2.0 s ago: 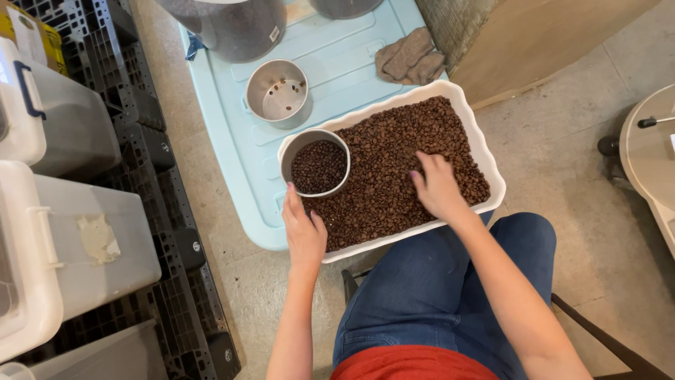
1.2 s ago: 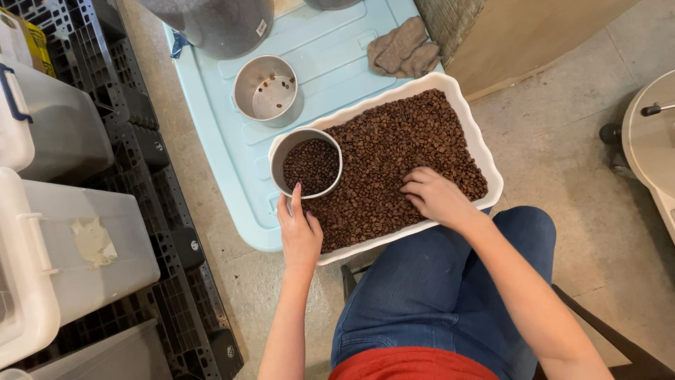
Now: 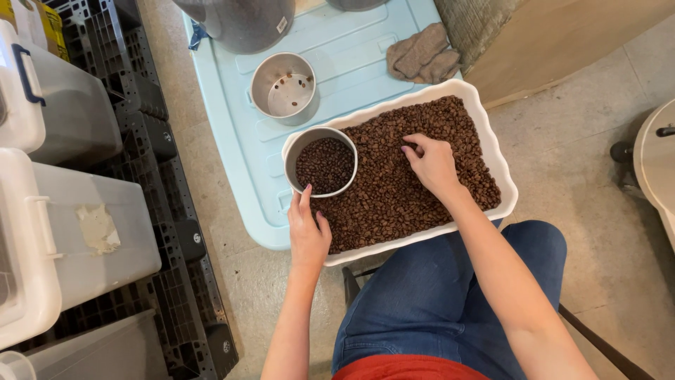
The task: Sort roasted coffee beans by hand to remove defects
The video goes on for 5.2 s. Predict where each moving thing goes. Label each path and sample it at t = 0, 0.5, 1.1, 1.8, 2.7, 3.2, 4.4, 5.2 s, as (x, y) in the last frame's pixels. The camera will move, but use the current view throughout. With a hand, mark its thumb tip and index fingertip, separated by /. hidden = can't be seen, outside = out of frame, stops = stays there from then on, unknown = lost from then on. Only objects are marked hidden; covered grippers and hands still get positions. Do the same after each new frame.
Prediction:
roasted coffee bean: hidden hidden hidden hidden hidden (388, 192) (404, 179) hidden
right hand: (410, 148)/(406, 140) (427, 140)/(419, 142) (414, 182)/(412, 181) (422, 173)/(408, 174) (411, 180)/(406, 191) (397, 195)/(387, 189) (412, 178)/(404, 182) (424, 185)/(412, 188)

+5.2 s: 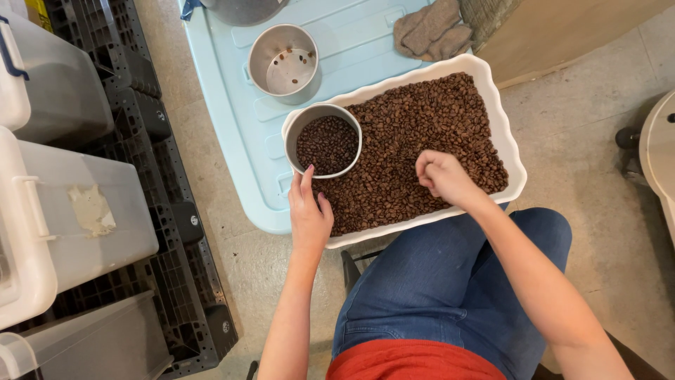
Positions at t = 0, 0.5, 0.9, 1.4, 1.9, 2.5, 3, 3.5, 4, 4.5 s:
left hand: (318, 196)/(311, 164) (319, 195)/(312, 164) (318, 198)/(311, 167) (319, 203)/(314, 170) (319, 203)/(307, 174) (391, 209)/(383, 182) (406, 208)/(377, 172) (405, 210)/(378, 174) (409, 207)/(374, 166) (394, 153)/(382, 140)
right hand: (430, 172)/(418, 175) (401, 192)/(392, 188) (404, 181)/(400, 188) (320, 157)/(324, 166) (400, 165)/(399, 148) (450, 162)/(460, 143) (441, 164)/(460, 140) (438, 167)/(456, 143) (439, 167)/(459, 139) (413, 177)/(413, 143)

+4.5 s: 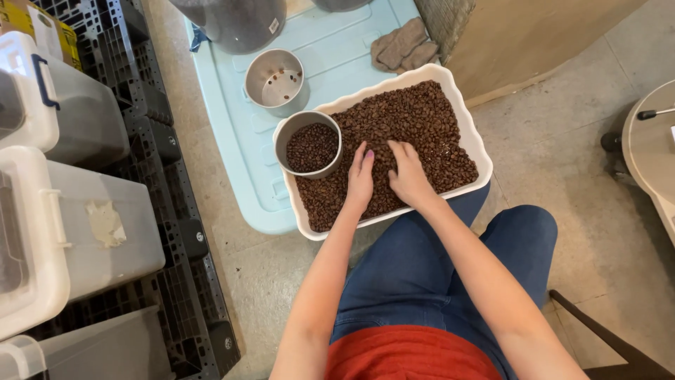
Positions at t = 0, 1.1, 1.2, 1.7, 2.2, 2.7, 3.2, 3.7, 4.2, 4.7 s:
left hand: (371, 149)/(363, 141) (365, 149)/(362, 153) (364, 149)/(362, 152) (365, 148)/(365, 151) (365, 148)/(365, 152) (365, 148)/(365, 150) (365, 147)/(365, 150) (363, 147)/(365, 149) (370, 155)/(365, 145) (372, 168)/(373, 159)
right hand: (392, 172)/(390, 141) (424, 148)/(415, 143) (427, 144)/(417, 140) (419, 106)/(413, 100) (414, 103)/(413, 102) (415, 108)/(406, 102) (414, 105)/(413, 109) (428, 115)/(419, 125) (310, 153)/(293, 152) (411, 145)/(412, 137)

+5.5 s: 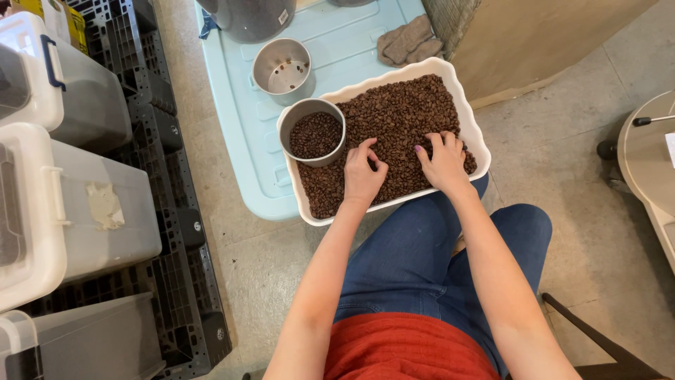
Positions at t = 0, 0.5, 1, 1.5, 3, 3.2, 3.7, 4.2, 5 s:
left hand: (375, 163)/(375, 142) (375, 155)/(377, 144) (368, 137)/(372, 133) (369, 136)/(366, 121) (370, 136)/(373, 129) stops
right hand: (419, 147)/(427, 138) (421, 148)/(433, 134) (400, 147)/(404, 127) (391, 159)/(390, 155) (441, 118)/(434, 112) (447, 119)/(436, 112) (442, 125)/(436, 119) (448, 130)/(443, 129) (427, 138)/(418, 131)

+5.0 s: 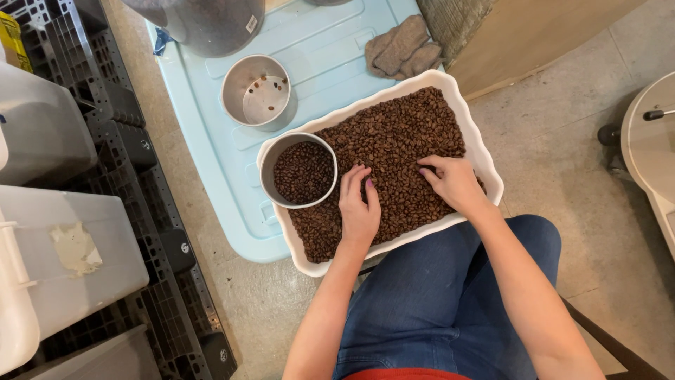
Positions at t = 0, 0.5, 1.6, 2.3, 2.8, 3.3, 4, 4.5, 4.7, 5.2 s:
left hand: (367, 180)/(370, 169) (365, 180)/(368, 169) (361, 179)/(366, 171) (374, 186)/(369, 193) (376, 200)/(371, 206) (378, 204)/(373, 209) stops
right hand: (429, 170)/(419, 162) (436, 161)/(432, 164) (433, 183)/(422, 178) (435, 177)/(427, 173) stops

